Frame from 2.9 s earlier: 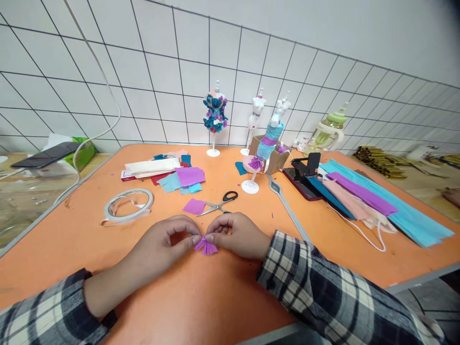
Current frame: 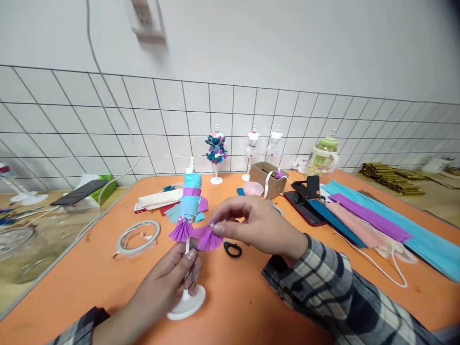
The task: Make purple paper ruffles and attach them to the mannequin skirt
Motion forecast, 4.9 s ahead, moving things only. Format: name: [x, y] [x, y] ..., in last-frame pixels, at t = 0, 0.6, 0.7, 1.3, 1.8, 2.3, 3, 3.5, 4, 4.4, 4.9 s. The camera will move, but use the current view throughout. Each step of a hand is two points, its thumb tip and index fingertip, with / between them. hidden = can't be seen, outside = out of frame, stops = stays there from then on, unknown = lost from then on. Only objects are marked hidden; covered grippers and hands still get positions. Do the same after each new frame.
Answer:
pleated purple paper ruffle: [208, 239] [173, 240] [176, 240] [177, 242] [179, 245] [186, 246] [180, 233] [181, 228] [163, 227] [175, 227] [174, 227]
small mannequin in light blue and purple dress: [190, 203] [170, 203] [171, 204] [179, 206] [185, 208] [191, 211] [189, 206] [174, 202] [148, 198] [162, 200] [160, 199]
left hand: [199, 252]/[199, 260] [189, 259]/[191, 263] [189, 259]/[192, 261] [189, 262]/[197, 261] [191, 264]/[200, 263] [197, 268]/[211, 263] [192, 260]/[192, 269] [191, 250]/[190, 256] [179, 244]/[180, 257] [183, 243]/[185, 258] [181, 242]/[186, 251]
right hand: [209, 233]/[209, 229] [169, 237]/[195, 217] [176, 234]/[197, 219] [181, 236]/[197, 225] [177, 237]/[202, 225] [184, 237]/[209, 227] [193, 245]/[183, 248] [209, 209]/[206, 208] [183, 243]/[174, 234] [190, 244]/[184, 234] [189, 253]/[179, 237]

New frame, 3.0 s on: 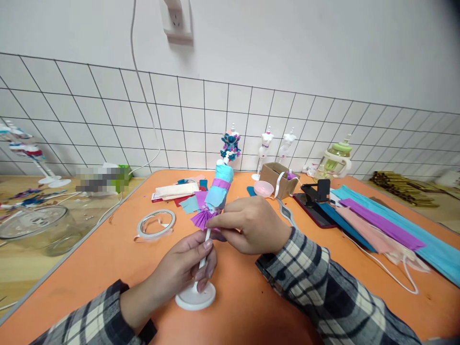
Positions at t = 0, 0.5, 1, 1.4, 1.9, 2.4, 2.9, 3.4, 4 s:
pleated purple paper ruffle: [205, 218] [203, 214] [189, 212] [199, 213] [198, 213] [192, 215] [202, 224] hidden hidden
small mannequin in light blue and purple dress: [218, 193] [203, 189] [181, 184] [191, 187] [189, 185] [187, 185] [208, 194] [181, 188] [262, 170]
left hand: [215, 243]/[213, 252] [214, 234]/[210, 242] [202, 228]/[201, 241] [205, 228]/[205, 243] [203, 227]/[205, 237] [198, 228]/[202, 235] [205, 236]/[208, 247] [200, 222]/[199, 225] [177, 221]/[177, 221]
right hand: [217, 230]/[207, 232] [232, 198]/[228, 198] [208, 226]/[199, 219] [214, 229]/[208, 219] [214, 236]/[203, 222] [218, 205]/[210, 216] [206, 216]/[227, 224] [201, 246]/[200, 248] [253, 200]/[251, 204]

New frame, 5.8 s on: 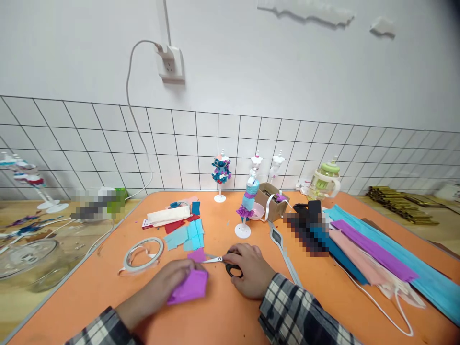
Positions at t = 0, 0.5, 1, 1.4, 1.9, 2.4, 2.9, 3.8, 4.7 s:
black-handled scissors: [224, 260] [234, 254] [233, 257] [228, 255] [245, 261] [245, 261] [245, 261] [238, 258] [206, 300]
folded purple crepe paper sheet: [190, 286] [202, 264] [211, 254] [197, 255] [176, 310] [186, 295] [189, 291] [170, 287] [157, 271]
left hand: [191, 265]/[198, 274] [188, 262]/[194, 260] [194, 266]/[201, 259] [196, 255]/[202, 257] [200, 264]/[204, 272] [208, 268]/[209, 260] [208, 270]/[212, 253] [179, 251]/[183, 248] [166, 247]/[172, 229]
right hand: [236, 282]/[222, 262] [237, 278]/[230, 257] [233, 289]/[227, 268] [239, 271]/[230, 257] [206, 284]/[197, 268] [211, 269]/[208, 260] [215, 270]/[209, 269] [247, 257]/[245, 255] [207, 334]/[205, 302]

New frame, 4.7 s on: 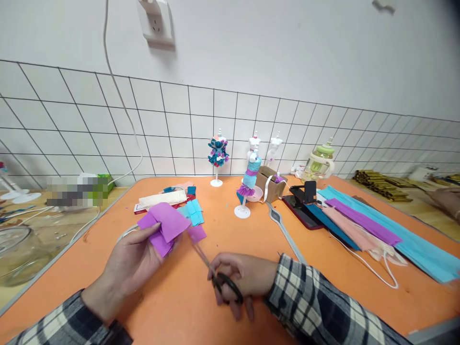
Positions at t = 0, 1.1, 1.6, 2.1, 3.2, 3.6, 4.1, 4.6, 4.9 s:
black-handled scissors: [212, 272] [206, 270] [207, 267] [207, 266] [209, 261] [212, 264] stops
folded purple crepe paper sheet: [164, 226] [185, 243] [183, 237] hidden [179, 239] [183, 241] [184, 243] stops
left hand: [163, 227]/[168, 208] [195, 245]/[193, 224] [194, 244]/[190, 226] unknown
right hand: [215, 303]/[210, 277] [198, 319]/[203, 274] [200, 314]/[204, 273] [201, 303]/[203, 273] [206, 288]/[205, 270] stops

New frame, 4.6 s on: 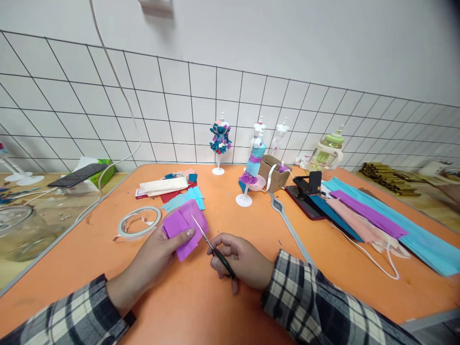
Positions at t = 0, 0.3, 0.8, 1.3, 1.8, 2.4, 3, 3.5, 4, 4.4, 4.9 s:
folded purple crepe paper sheet: [184, 229] [185, 230] [186, 232] [187, 236] [187, 237] [187, 238] [189, 240] stops
right hand: [208, 269]/[208, 255] [207, 271]/[207, 255] [204, 268]/[207, 256] [203, 269]/[205, 253] [204, 272]/[206, 253] [204, 273]/[207, 253] [204, 274]/[207, 255] stops

